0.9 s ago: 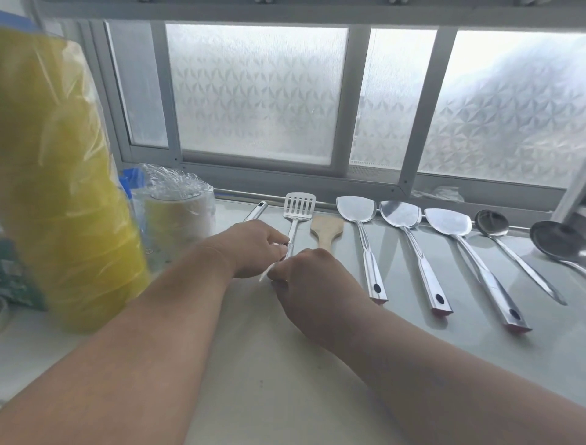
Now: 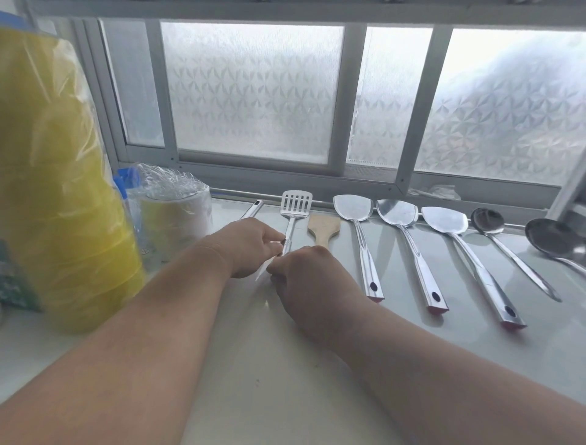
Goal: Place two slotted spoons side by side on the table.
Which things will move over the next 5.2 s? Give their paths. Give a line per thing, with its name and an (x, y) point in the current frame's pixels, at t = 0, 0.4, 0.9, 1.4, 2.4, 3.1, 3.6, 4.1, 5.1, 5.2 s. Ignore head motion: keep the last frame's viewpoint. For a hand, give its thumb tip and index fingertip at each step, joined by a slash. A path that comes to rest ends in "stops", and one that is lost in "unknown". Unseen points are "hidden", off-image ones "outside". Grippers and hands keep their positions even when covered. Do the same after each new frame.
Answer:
steel slotted spatula: (244, 220) (244, 220) (243, 220) (245, 218) (217, 224) (436, 186) (332, 210) (212, 281) (243, 238) (244, 236)
left hand: (281, 242)/(286, 234) (281, 244)/(286, 235) (281, 243)/(286, 236) (271, 243)/(278, 233) (164, 242)/(173, 268) (297, 90)/(370, 169) (344, 278)/(336, 281) (216, 311)/(195, 326) (231, 256)/(233, 252) (233, 256)/(239, 251)
right hand: (284, 273)/(281, 290) (281, 273)/(277, 290) (283, 273)/(279, 291) (285, 261)/(283, 253) (370, 292)/(353, 273) (576, 232)/(565, 222) (336, 337)/(327, 365) (180, 370)/(171, 366) (175, 340)/(205, 287) (176, 341)/(204, 289)

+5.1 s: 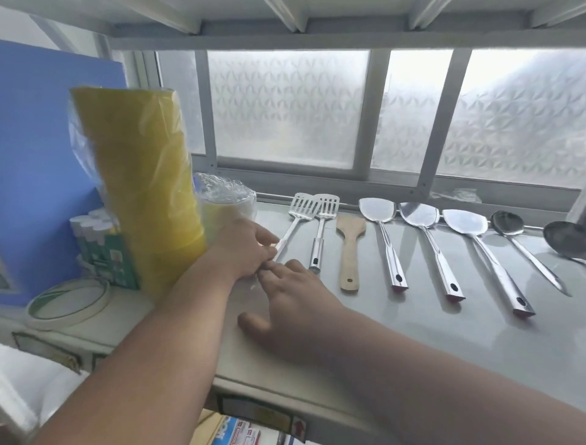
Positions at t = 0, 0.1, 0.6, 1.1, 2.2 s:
right hand: (242, 312)/(258, 274) (242, 313)/(257, 276) (243, 308)/(255, 271) (243, 302)/(257, 255) (243, 301)/(261, 247)

